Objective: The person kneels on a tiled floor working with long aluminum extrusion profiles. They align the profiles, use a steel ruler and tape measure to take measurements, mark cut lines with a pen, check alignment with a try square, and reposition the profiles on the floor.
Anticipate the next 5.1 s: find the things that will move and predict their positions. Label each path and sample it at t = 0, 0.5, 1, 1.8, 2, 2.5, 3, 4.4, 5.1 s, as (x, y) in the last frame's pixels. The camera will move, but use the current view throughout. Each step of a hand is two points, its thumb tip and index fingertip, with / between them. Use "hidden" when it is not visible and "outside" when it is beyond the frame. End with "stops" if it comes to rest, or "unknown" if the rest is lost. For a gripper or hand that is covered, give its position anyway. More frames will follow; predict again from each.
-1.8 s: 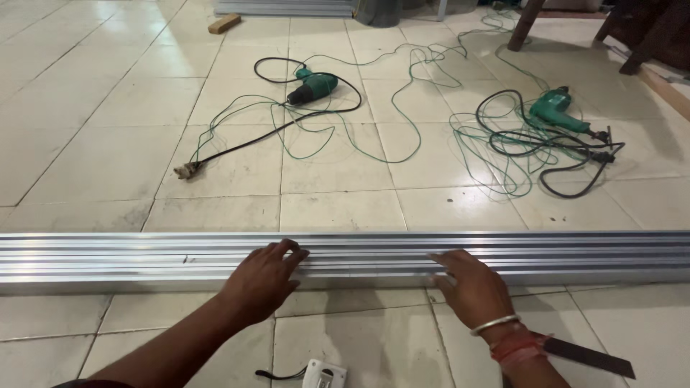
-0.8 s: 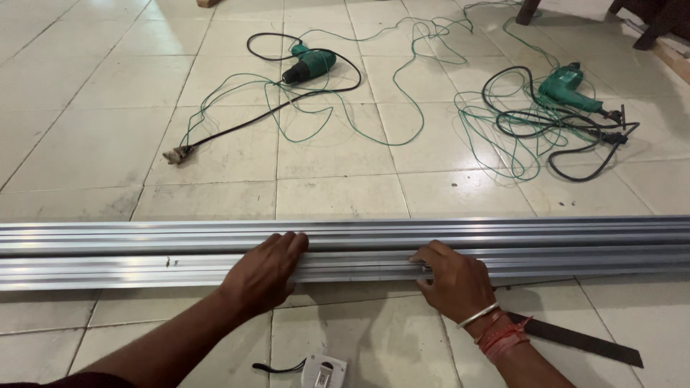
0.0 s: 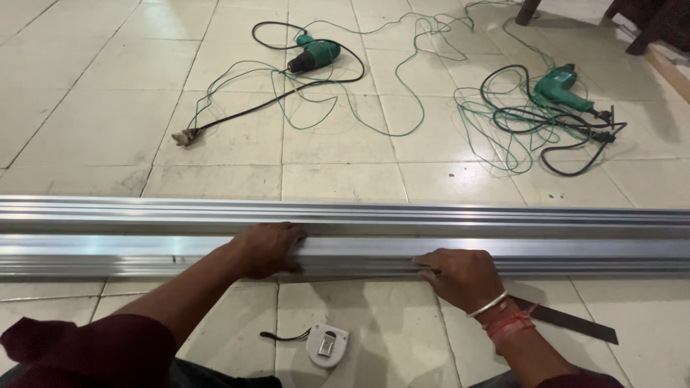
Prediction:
long aluminum profile: (361, 248) (362, 263) (363, 243) (359, 251) stops
marking pen: (429, 268) hidden hidden hidden hidden hidden (446, 201) (459, 209) (469, 212)
left hand: (301, 272)/(300, 239) (294, 291)/(292, 255) (304, 275)/(304, 229) (305, 285)/(300, 242) (309, 247)/(295, 222) (276, 222)/(276, 200) (279, 199)/(280, 192) (281, 234)/(278, 204) (307, 220)/(289, 203)
right hand: (420, 275)/(416, 259) (423, 289)/(416, 252) (428, 267)/(421, 237) (426, 286)/(423, 243) (420, 264)/(429, 229) (432, 225)/(432, 204) (432, 204)/(433, 196) (440, 245)/(442, 213) (440, 238)/(441, 207)

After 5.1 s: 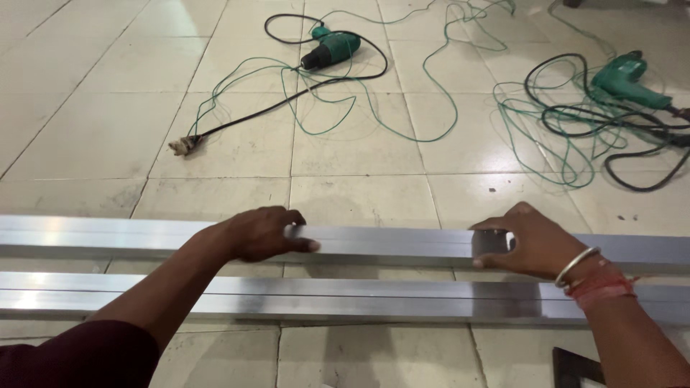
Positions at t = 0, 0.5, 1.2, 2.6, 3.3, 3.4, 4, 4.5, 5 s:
long aluminum profile: (372, 308) (380, 291) (379, 294) (376, 287) stops
long aluminum profile: (372, 288) (379, 273) (379, 276) (376, 270) stops
white tape measure: outside outside outside outside (375, 372) (391, 354) (380, 306) (312, 249) (269, 241)
marking pen: (510, 239) (491, 257) (476, 267) (460, 335) (445, 322) (446, 324) (546, 278) (621, 243) hidden
left hand: (317, 248)/(299, 224) (328, 307)/(332, 231) (284, 310)/(287, 235) outside/(348, 362) (373, 374)/(377, 342) (388, 386)/(390, 332) (393, 337)/(389, 293) (326, 260)/(324, 249) (292, 237)/(276, 252)
right hand: (475, 270)/(474, 231) (484, 310)/(476, 232) (461, 313)/(448, 221) (432, 361)/(439, 340) (413, 360)/(403, 320) (409, 360)/(392, 311) (436, 285)/(441, 295) (597, 219)/(587, 235) (652, 233)/(641, 250)

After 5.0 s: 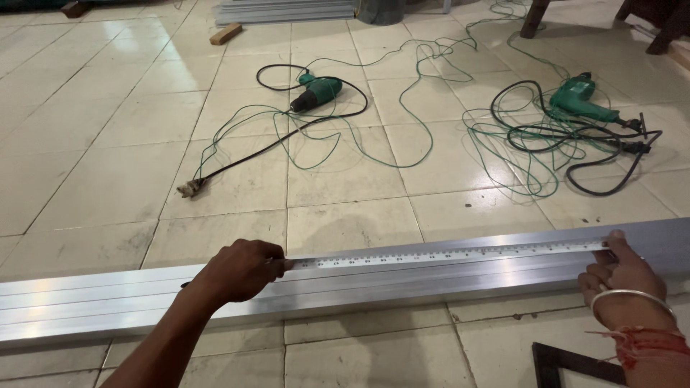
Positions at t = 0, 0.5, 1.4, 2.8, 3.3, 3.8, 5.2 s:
long aluminum profile: (372, 299) (372, 299) (367, 301) (359, 289) (368, 293) stops
long aluminum profile: (372, 282) (372, 282) (366, 283) (355, 273) (368, 274) stops
pair of long aluminum profiles: (372, 262) (372, 262) (366, 263) (356, 253) (368, 252) stops
white tape measure: (270, 268) (277, 274) (271, 268) (288, 271) (304, 294) (271, 286) (280, 277)
left hand: (290, 262)/(276, 278) (295, 268)/(279, 290) (288, 262)/(271, 285) (303, 264)/(286, 282) (322, 290)/(307, 306) (289, 282)/(270, 297) (299, 272)/(276, 292)
right hand: (614, 233)/(608, 249) (522, 255)/(512, 249) (402, 317)/(409, 235) (411, 307)/(429, 239) (460, 277)/(457, 289) (627, 274)/(621, 290) (439, 304)/(430, 283)

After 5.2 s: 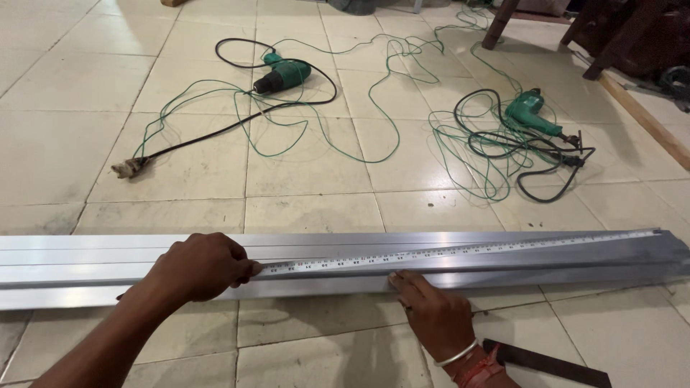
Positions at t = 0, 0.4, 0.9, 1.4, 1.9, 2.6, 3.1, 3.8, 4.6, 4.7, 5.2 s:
long aluminum profile: (334, 288) (339, 297) (346, 300) (340, 301) (336, 294) (333, 290) (336, 287) (330, 290) (313, 290) (334, 296) (334, 296)
white tape measure: (237, 272) (236, 274) (260, 289) (259, 286) (245, 278) (247, 276) (250, 276) (246, 276) (249, 277) (249, 278) (248, 284)
marking pen: hidden (435, 297) (423, 309) (409, 321) (395, 334) (393, 330) (424, 326) hidden hidden hidden hidden
left hand: (260, 267)/(233, 288) (259, 269)/(229, 292) (280, 283)/(256, 302) (281, 283)/(256, 301) (263, 277)/(247, 290) (266, 276)/(248, 285) (269, 278)/(250, 284) (269, 275)/(253, 281) (268, 277)/(255, 281) (267, 277)/(256, 285) (271, 280)/(251, 292)
right hand: (402, 299)/(394, 279) (429, 299)/(419, 280) (403, 342)/(412, 292) (373, 348)/(378, 291) (376, 340)/(378, 283) (369, 342)/(368, 287) (401, 335)/(403, 290) (301, 338)/(281, 295) (304, 343)/(280, 297) (325, 339)/(307, 304) (350, 250)/(354, 228)

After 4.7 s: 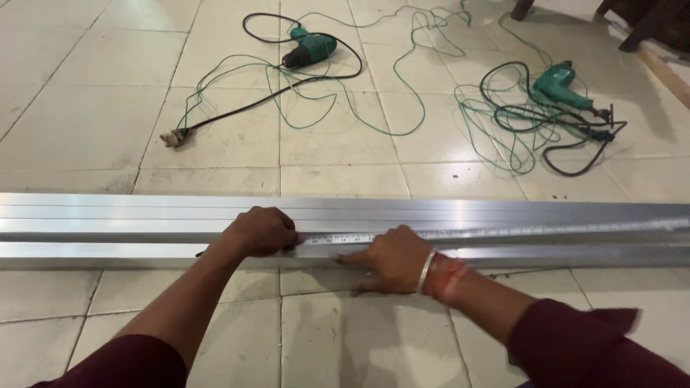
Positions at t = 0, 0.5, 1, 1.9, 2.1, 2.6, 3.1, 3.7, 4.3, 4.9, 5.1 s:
white tape measure: (284, 239) (283, 244) (285, 246) (287, 249) (291, 254) (291, 255) (292, 256) (288, 252) (287, 250) stops
left hand: (300, 239)/(289, 246) (303, 242)/(286, 252) (306, 241)/(290, 251) (303, 246)/(284, 260) (310, 249)/(292, 265) (315, 249)/(298, 260) (314, 251)/(294, 266) (311, 247)/(288, 261) (309, 245)/(286, 259) (308, 240)/(290, 249) (310, 241)/(290, 250)
right hand: (356, 293)/(339, 262) (377, 217)/(380, 198) (366, 222)/(374, 202) (470, 237)/(461, 251) (472, 233)/(470, 249) (532, 250)/(533, 262) (549, 247)/(543, 262) (538, 246)/(537, 260) (534, 246)/(534, 259) (533, 242)/(530, 255) (532, 242)/(532, 253)

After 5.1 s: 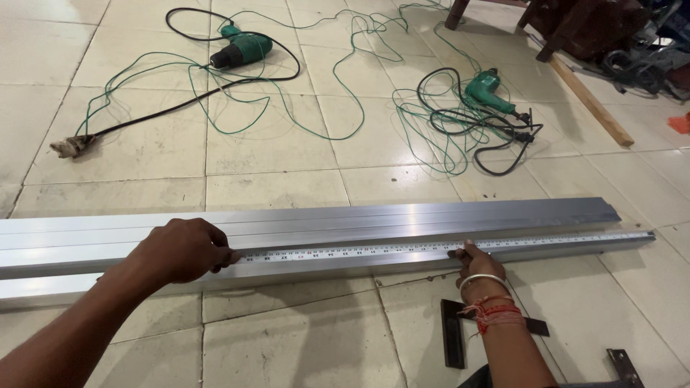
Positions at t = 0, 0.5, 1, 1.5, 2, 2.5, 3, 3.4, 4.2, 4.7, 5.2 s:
white tape measure: (212, 263) (214, 263) (214, 264) (211, 266) (214, 268) (215, 267) (217, 267) (221, 268) (219, 269) (136, 275) (92, 286)
marking pen: hidden hidden (464, 251) (401, 226) (363, 247) (348, 255) (333, 245) (350, 249) (407, 246) (432, 243) (426, 253)
left hand: (239, 257)/(218, 269) (238, 259)/(221, 266) (237, 260)/(222, 257) (236, 260)/(220, 264) (237, 260)/(220, 264) (241, 261)/(221, 263) (242, 259)/(223, 261) (247, 262)/(229, 262) (248, 268)/(227, 263) (195, 271)/(172, 271) (162, 286)/(137, 286)
right hand: (466, 241)/(466, 251) (465, 243)/(463, 252) (470, 237)/(465, 235) (400, 222)/(382, 231) (356, 245)/(347, 250) (338, 258)/(331, 255) (321, 259)/(316, 239) (335, 272)/(340, 245) (389, 251)/(394, 241) (412, 243)/(419, 245) (400, 257)/(416, 268)

